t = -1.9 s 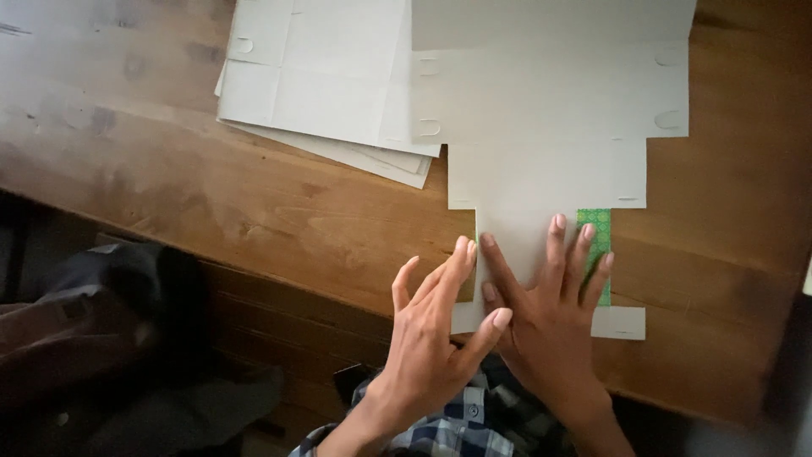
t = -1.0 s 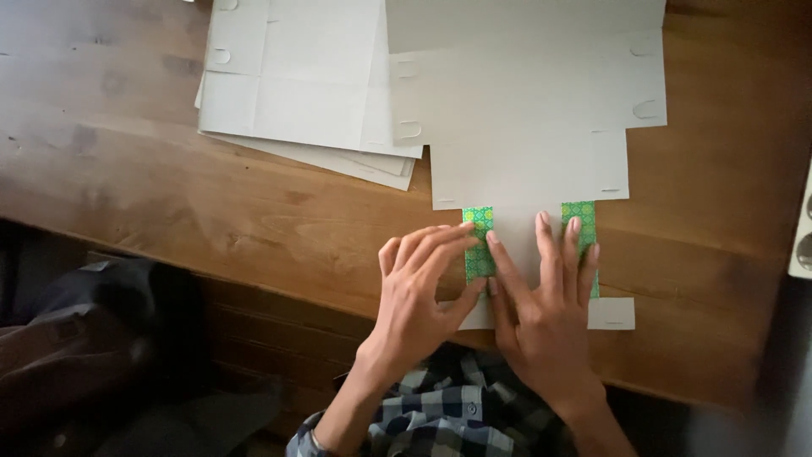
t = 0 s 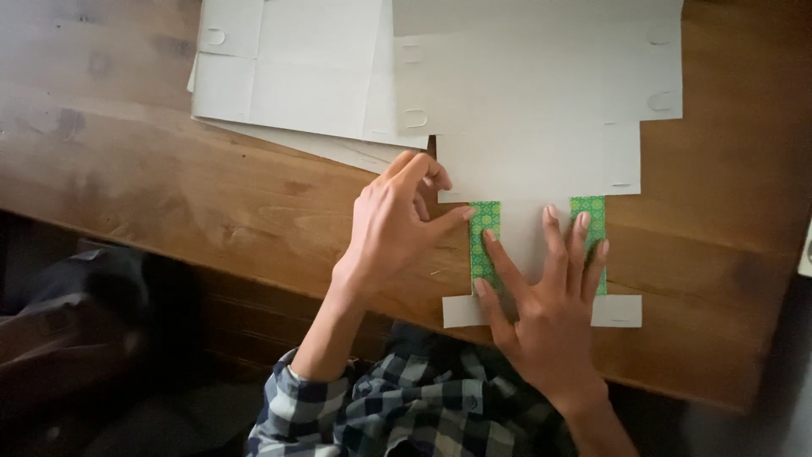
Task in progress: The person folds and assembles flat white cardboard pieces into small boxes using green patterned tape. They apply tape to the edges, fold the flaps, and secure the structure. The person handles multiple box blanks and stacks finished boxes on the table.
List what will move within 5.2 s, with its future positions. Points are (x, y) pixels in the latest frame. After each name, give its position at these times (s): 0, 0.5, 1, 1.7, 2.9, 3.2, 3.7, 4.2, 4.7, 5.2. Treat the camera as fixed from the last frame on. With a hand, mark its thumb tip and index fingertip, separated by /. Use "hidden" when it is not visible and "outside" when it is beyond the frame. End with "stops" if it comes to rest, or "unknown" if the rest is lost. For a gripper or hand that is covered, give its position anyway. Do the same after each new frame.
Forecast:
left hand: (473, 209)/(441, 193) (476, 235)/(448, 197) (477, 256)/(467, 220) (480, 274)/(470, 224) (472, 246)/(469, 225) (465, 211)/(451, 207) (396, 420)/(403, 434) unknown

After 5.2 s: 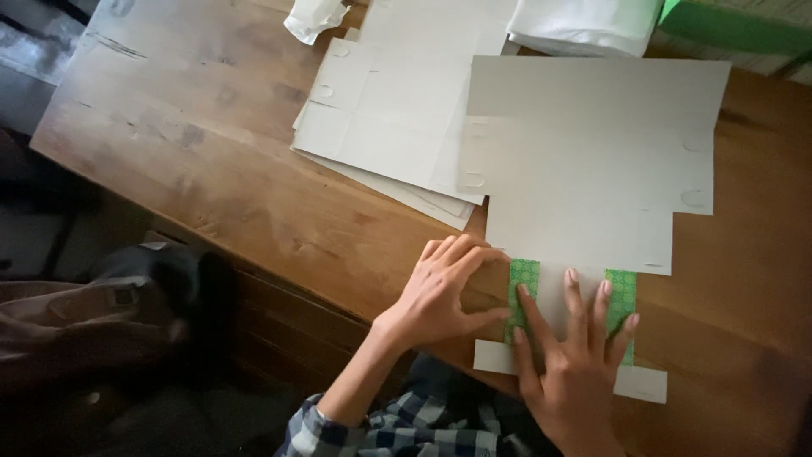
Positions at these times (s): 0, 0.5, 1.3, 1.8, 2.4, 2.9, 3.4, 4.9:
green patterned cardboard box blank: (582, 199) (578, 199) (580, 199) (583, 198) (584, 196) (582, 198) (582, 198) (686, 279)
left hand: (511, 310)/(502, 262) (507, 322)/(506, 260) (505, 338)/(508, 261) (509, 339)/(512, 259) (513, 277)/(511, 229) (511, 279)/(513, 240) (505, 321)/(538, 257) (519, 272)/(490, 240)
right hand: (516, 335)/(518, 291) (513, 334)/(520, 290) (526, 332)/(523, 288) (526, 332)/(522, 288) (528, 331)/(522, 287) (527, 331)/(525, 289) (564, 334)/(569, 294) outside

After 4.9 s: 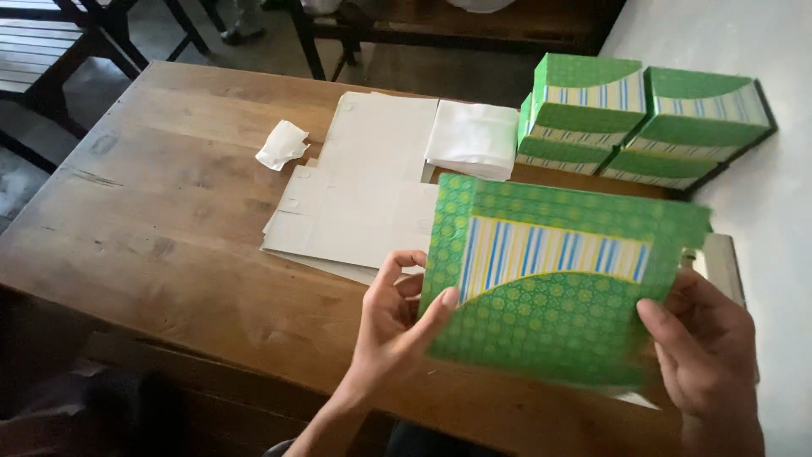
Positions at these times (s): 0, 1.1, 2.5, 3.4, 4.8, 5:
green patterned cardboard box blank: (556, 289) (523, 358) (506, 365) (507, 361) (503, 359) (499, 358)
left hand: (454, 294)/(433, 278) (428, 381)/(440, 364) (539, 338)/(542, 288) (535, 304)/(538, 274) (469, 335)/(427, 290) (467, 339)/(427, 289)
right hand: (641, 309)/(649, 293) (559, 279)/(564, 263) (557, 293)/(553, 278) (551, 264)/(557, 247) (536, 322)/(485, 279) (515, 315)/(479, 279)

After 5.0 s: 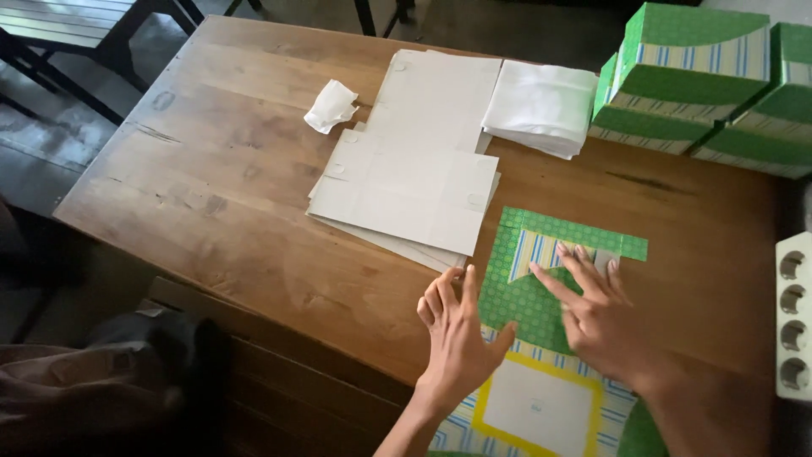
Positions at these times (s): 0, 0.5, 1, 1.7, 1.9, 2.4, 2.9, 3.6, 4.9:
left hand: (514, 326)/(475, 270) (535, 319)/(494, 270) (542, 308)/(484, 253) (551, 299)/(492, 241) (539, 276)/(487, 239) (554, 268)/(496, 228) (542, 242)/(524, 249) (521, 260)/(518, 223) (520, 267)/(543, 249)
right hand: (570, 307)/(532, 264) (541, 304)/(524, 264) (529, 298)/(521, 261) (535, 292)/(528, 256) (536, 290)/(537, 251) (530, 295)/(533, 255) (532, 295)/(533, 248) (530, 290)/(524, 247) (533, 292)/(549, 239)

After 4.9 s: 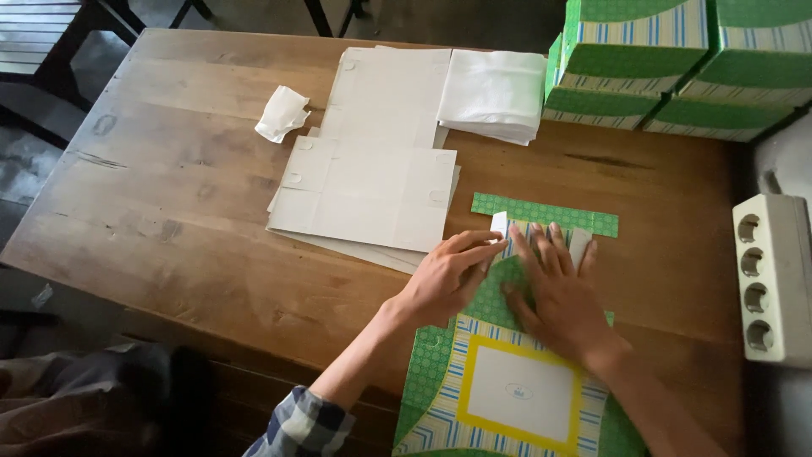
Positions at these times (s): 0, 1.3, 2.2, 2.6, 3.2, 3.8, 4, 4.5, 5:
left hand: (485, 264)/(506, 244) (497, 268)/(498, 242) (486, 217)/(482, 201) (494, 228)/(484, 202) (487, 238)/(484, 210) (489, 245)/(483, 212) (489, 250)/(484, 213) (492, 272)/(486, 216) (488, 286)/(487, 214)
right hand: (503, 287)/(514, 231) (509, 259)/(500, 232) (492, 270)/(488, 232) (492, 270)/(488, 229) (490, 272)/(495, 238) (490, 272)/(496, 237) (489, 272)/(496, 237) (494, 278)/(496, 236) (494, 279)/(495, 237)

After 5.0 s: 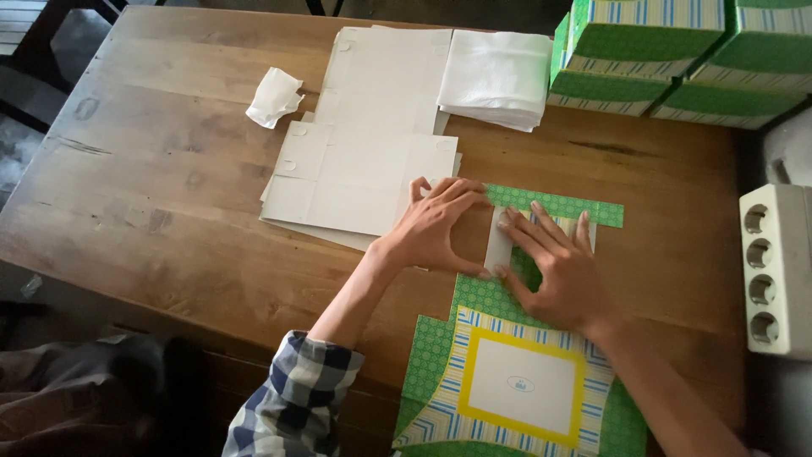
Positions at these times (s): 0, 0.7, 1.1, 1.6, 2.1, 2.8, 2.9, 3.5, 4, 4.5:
left hand: (489, 277)/(487, 203) (498, 214)/(485, 191) (493, 242)/(487, 196) (491, 272)/(485, 206) (490, 259)/(486, 206) (490, 244)/(487, 197) (491, 244)/(487, 197) (491, 220)/(488, 190) (497, 207)/(491, 190) (517, 260)/(501, 231)
right hand: (495, 270)/(496, 227) (496, 268)/(498, 226) (496, 269)/(499, 227) (496, 270)/(498, 227) (499, 270)/(498, 228) (497, 268)/(500, 227) (498, 268)/(499, 227) (497, 267)/(499, 223) (498, 268)/(500, 225) (581, 250)/(615, 198)

